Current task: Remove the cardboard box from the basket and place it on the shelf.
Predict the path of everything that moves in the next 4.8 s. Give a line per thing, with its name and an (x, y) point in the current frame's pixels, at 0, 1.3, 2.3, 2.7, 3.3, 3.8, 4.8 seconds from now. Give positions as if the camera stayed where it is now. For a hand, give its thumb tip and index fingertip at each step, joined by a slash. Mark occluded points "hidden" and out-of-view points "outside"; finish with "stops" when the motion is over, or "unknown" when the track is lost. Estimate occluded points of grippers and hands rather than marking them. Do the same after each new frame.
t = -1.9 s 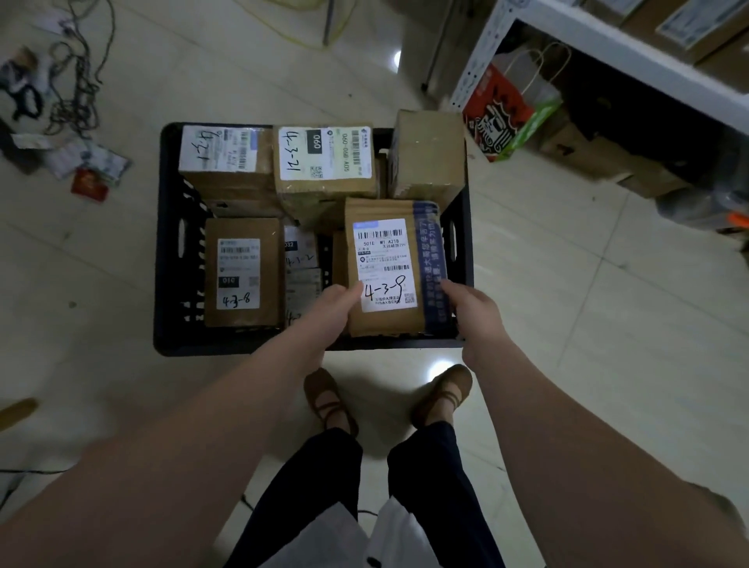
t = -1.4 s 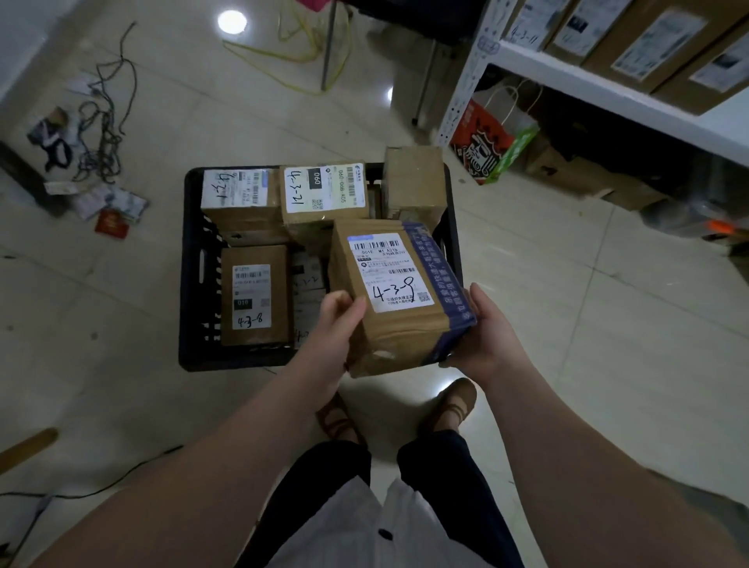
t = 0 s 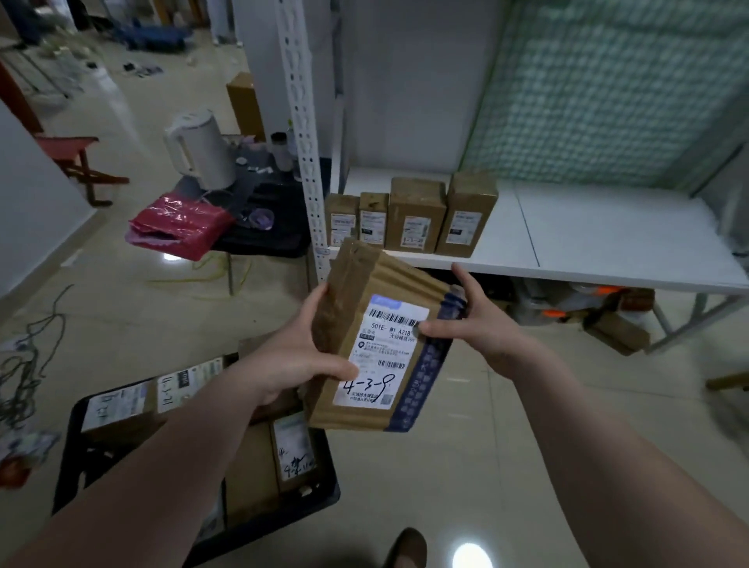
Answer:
cardboard box with blue tape (4-3-9): (380, 340) (562, 236) (509, 220) (512, 224) (512, 217) (512, 216) (506, 224)
left hand: (361, 377)/(334, 278) (530, 249)/(533, 237) (506, 272)/(499, 256) (498, 274)/(493, 255) (498, 271)/(493, 250) (498, 268)/(492, 247) (431, 317)/(436, 327)
right hand: (417, 332)/(444, 265) (570, 251)/(583, 197) (515, 237)/(516, 197) (516, 261)/(532, 242) (510, 252)/(518, 240) (512, 248)/(517, 237) (472, 285)/(469, 289)

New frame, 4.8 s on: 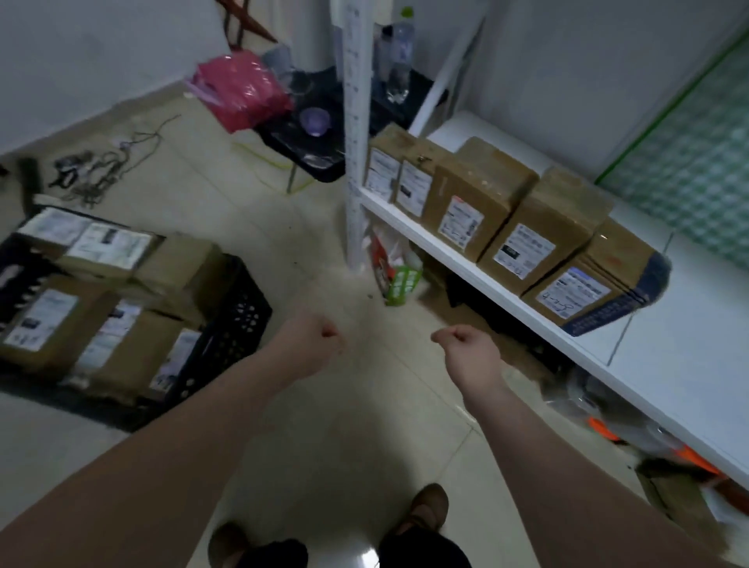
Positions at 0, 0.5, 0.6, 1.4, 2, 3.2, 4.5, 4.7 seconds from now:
cardboard box labelled 4-2-6: (183, 276) (183, 276) (183, 276) (180, 255) (98, 244) outside (281, 360) (360, 316)
left hand: (344, 338)/(338, 354) outside outside outside (51, 221)/(74, 230) outside (263, 327)/(301, 317) (338, 287)/(366, 273)
right hand: (440, 334)/(431, 338) (80, 383)/(84, 383) (77, 362)/(108, 342) (131, 254)/(205, 241) (102, 216)/(125, 230) outside/(53, 191) (301, 382)/(325, 372) (366, 348)/(403, 339)

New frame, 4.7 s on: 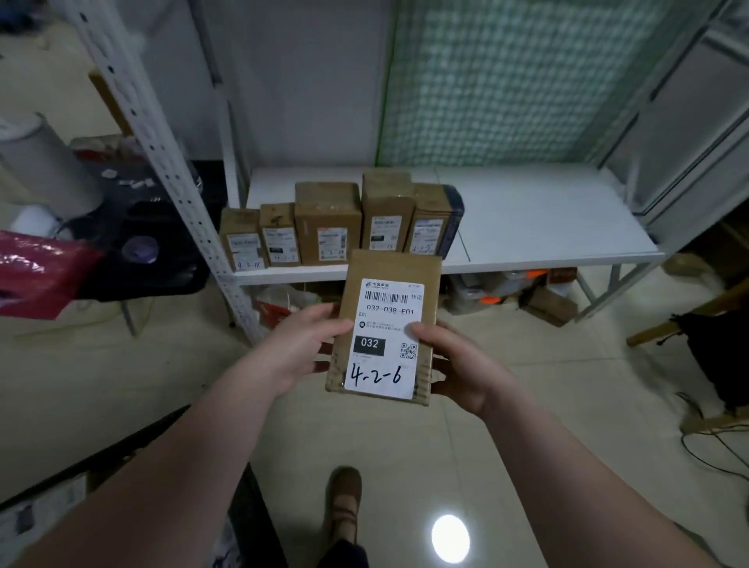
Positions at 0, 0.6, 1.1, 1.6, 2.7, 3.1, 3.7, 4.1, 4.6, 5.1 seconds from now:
cardboard box labelled 4-2-6: (385, 327) outside outside outside outside outside outside hidden hidden hidden
taped cardboard box labelled 4-3-21: (44, 515) (44, 515) (44, 515) (44, 515) (44, 515) (44, 515) (44, 515) (44, 515) (44, 515) (22, 549)
left hand: (360, 323)/(352, 310) outside outside outside outside outside (368, 118)/(363, 120) (61, 566)/(47, 546) outside outside
right hand: (408, 335)/(402, 325) outside outside outside outside outside (374, 41)/(387, 64) (153, 477)/(164, 470) outside outside/(37, 502)

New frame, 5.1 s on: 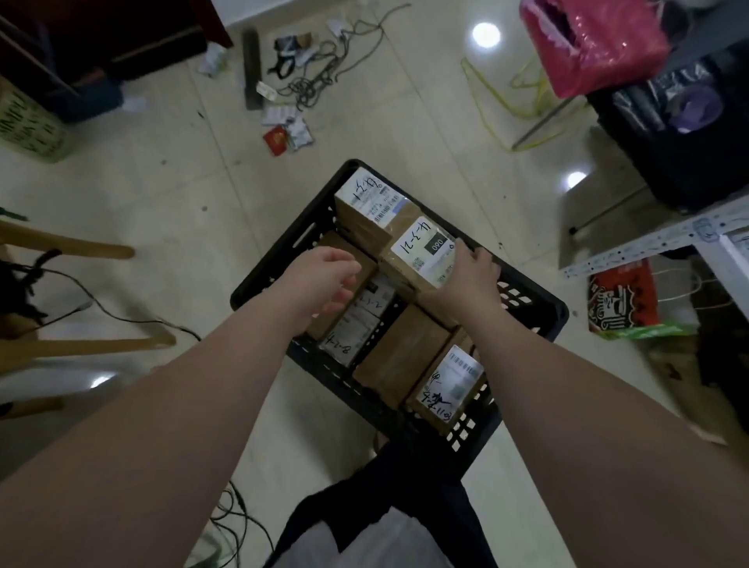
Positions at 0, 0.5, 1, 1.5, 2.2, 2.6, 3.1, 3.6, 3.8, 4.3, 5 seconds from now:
taped cardboard box labelled 4-3-21: (421, 255) (419, 270) (360, 304) (371, 316) (408, 356) (406, 354) (417, 361) (418, 349) (424, 354) (425, 343) (412, 342)
small cardboard box labelled 4-3-1: (371, 206) (371, 206) (371, 206) (352, 218) (344, 277) (333, 308) (336, 293) (336, 285) (336, 280) (341, 277) (355, 282)
left hand: (356, 266)/(357, 262) (377, 243)/(367, 239) (348, 256)/(348, 259) (355, 237)/(355, 242) (338, 280)/(351, 255) (338, 298)/(356, 271) (339, 284)/(319, 295) (342, 283)/(342, 287) (342, 279)/(342, 280) (335, 277)/(335, 271) (345, 288)/(355, 262)
right hand: (415, 294)/(459, 243) (417, 306)/(459, 232) (356, 330)/(381, 252) (369, 340)/(394, 269) (428, 363)/(415, 305) (393, 357)/(416, 311) (400, 348)/(420, 363) (406, 340)/(413, 342) (417, 344)/(422, 345) (417, 332)/(426, 330) (410, 330)/(401, 330)

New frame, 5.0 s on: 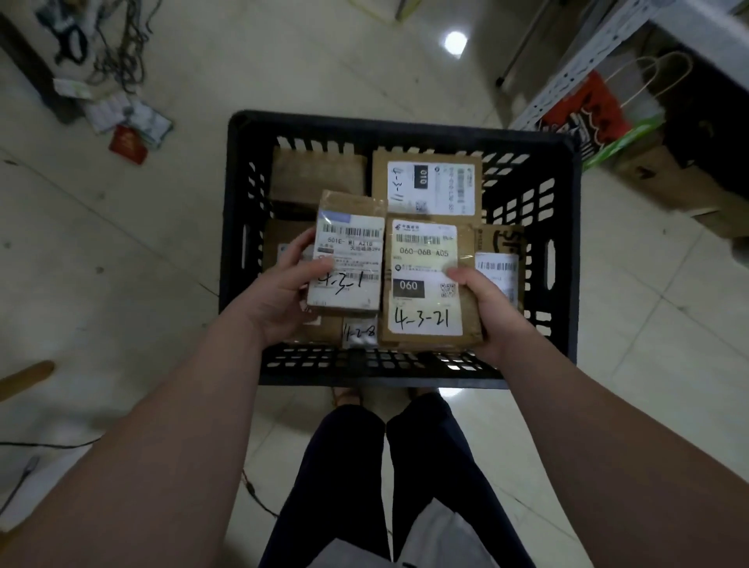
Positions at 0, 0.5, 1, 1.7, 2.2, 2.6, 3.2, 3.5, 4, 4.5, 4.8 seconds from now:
taped cardboard box labelled 4-3-21: (429, 282) (669, 212) hidden hidden outside outside outside outside outside outside outside
small cardboard box labelled 4-3-1: (348, 254) (519, 80) hidden hidden hidden hidden outside outside outside outside outside
left hand: (340, 269)/(327, 231) (460, 128)/(420, 39) unknown
right hand: (441, 273)/(427, 278) (715, 193)/(606, 185) unknown

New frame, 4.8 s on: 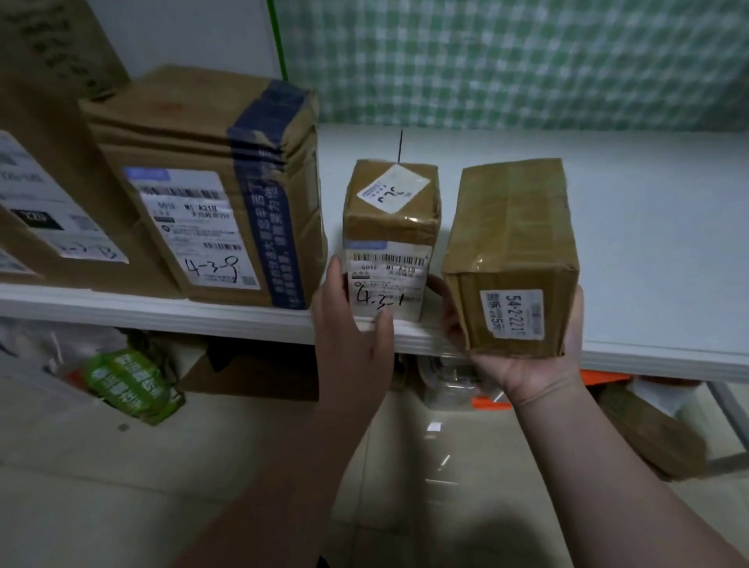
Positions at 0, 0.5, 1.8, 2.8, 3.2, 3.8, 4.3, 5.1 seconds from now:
taped cardboard box labelled 4-3-21: (511, 258) (462, 249) (481, 250) (456, 238) stops
small cardboard box labelled 4-3-1: (390, 239) (353, 235) stops
left hand: (382, 308)/(340, 259) (381, 371)/(374, 326) (421, 376)/(438, 349) (452, 383)/(477, 330) (435, 384)/(460, 329) (428, 358)/(444, 334) (430, 367)/(433, 366) unknown
right hand: (557, 270)/(494, 257) (500, 259)/(456, 250) (507, 301)/(499, 230) (541, 279)/(517, 232) (528, 288)/(472, 253) (542, 264)/(525, 264) (474, 315)/(467, 347) unknown

